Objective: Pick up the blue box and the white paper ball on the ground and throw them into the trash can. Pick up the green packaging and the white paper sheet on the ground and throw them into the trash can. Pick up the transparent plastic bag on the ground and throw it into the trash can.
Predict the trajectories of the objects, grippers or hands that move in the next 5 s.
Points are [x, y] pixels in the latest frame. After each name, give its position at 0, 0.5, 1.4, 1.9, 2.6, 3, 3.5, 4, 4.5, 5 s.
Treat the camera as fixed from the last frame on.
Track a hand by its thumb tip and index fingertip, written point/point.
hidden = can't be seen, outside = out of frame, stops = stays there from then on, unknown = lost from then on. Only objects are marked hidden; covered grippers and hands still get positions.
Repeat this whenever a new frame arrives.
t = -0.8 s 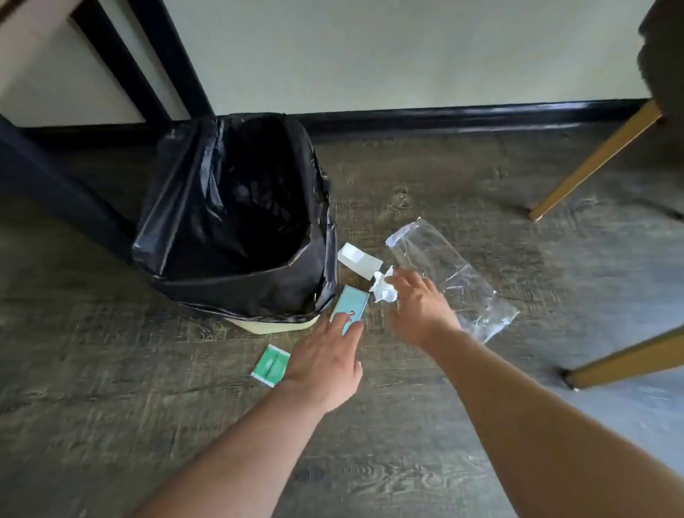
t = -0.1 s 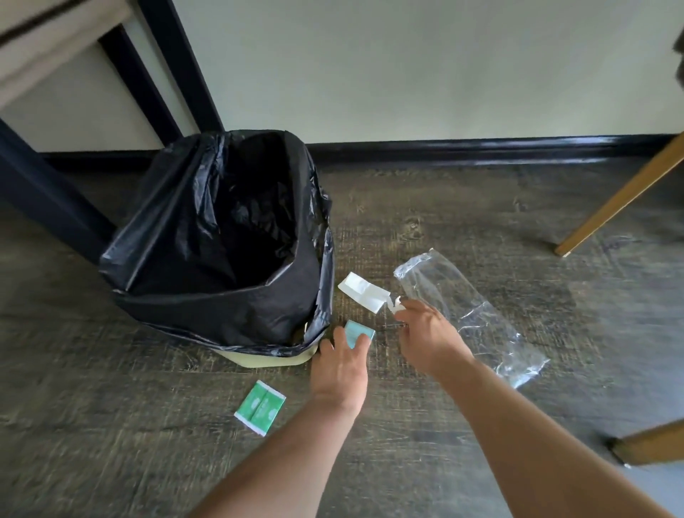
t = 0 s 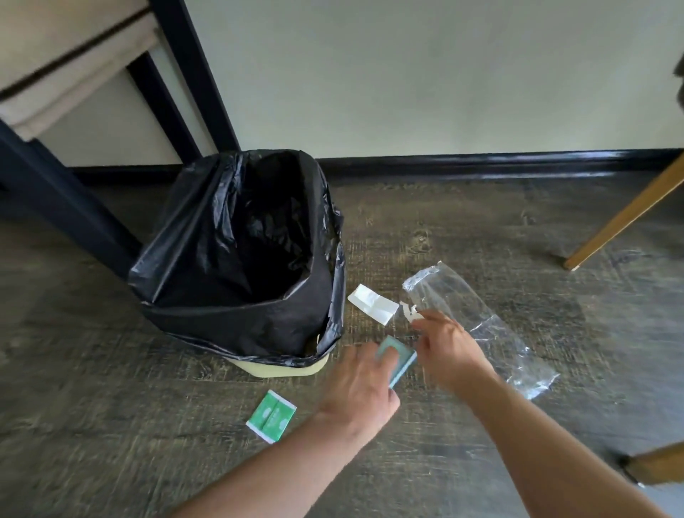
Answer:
light blue box: [393, 360] [233, 225] [273, 287] [273, 287] [273, 287] [273, 287] hidden hidden hidden hidden
crumpled white paper ball: [413, 313] [419, 245] [267, 266] stops
green packet: [271, 417] [271, 417] [271, 417] [271, 417] [279, 451] [165, 196] [251, 274] stops
white paper sheet: [373, 304] [373, 304] [373, 304] [373, 304] [375, 301] [386, 296] [444, 257] [276, 262] stops
transparent plastic bag: [481, 329] [481, 329] [481, 329] [481, 329] [481, 329] [481, 329] [481, 329] [481, 329] [470, 323] [400, 269]
left hand: [385, 386]/[389, 356] [214, 239]/[211, 213] [171, 364]/[171, 288] [262, 445]/[277, 397] [279, 442]/[281, 431] [116, 199]/[133, 181] [212, 284]/[223, 263] [206, 350]/[209, 296] [233, 360]/[219, 288] [234, 359]/[219, 288]
right hand: [429, 343]/[413, 337] [433, 281]/[417, 269] [319, 203]/[310, 187] [389, 291]/[383, 274] [384, 305]/[383, 285] [401, 299]/[398, 295] [474, 270]/[473, 277] [310, 202]/[298, 172] [446, 367]/[456, 335] [432, 287]/[430, 285]

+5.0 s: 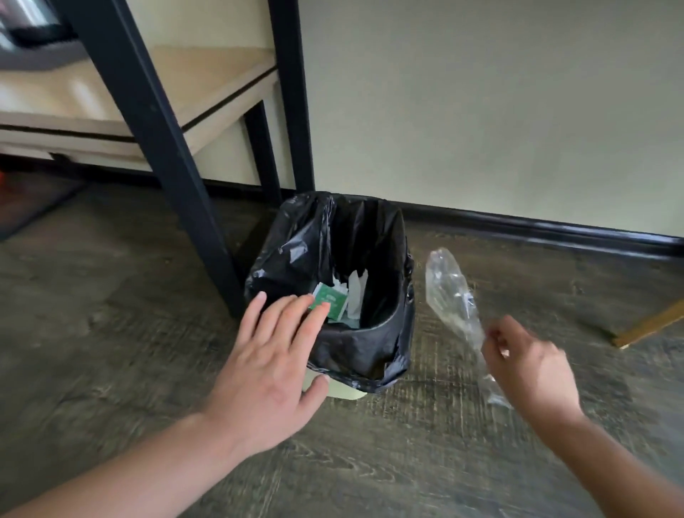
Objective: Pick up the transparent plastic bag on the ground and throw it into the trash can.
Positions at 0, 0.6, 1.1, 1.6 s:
transparent plastic bag: [466, 320] [304, 217] [327, 267] [325, 275]
left hand: [322, 374]/[317, 310] [324, 373]/[319, 300] [316, 370]/[312, 301] [314, 360]/[312, 311]
right hand: [494, 342]/[493, 340] [333, 237]/[325, 220] [346, 292]/[346, 289] [436, 225]/[413, 216]

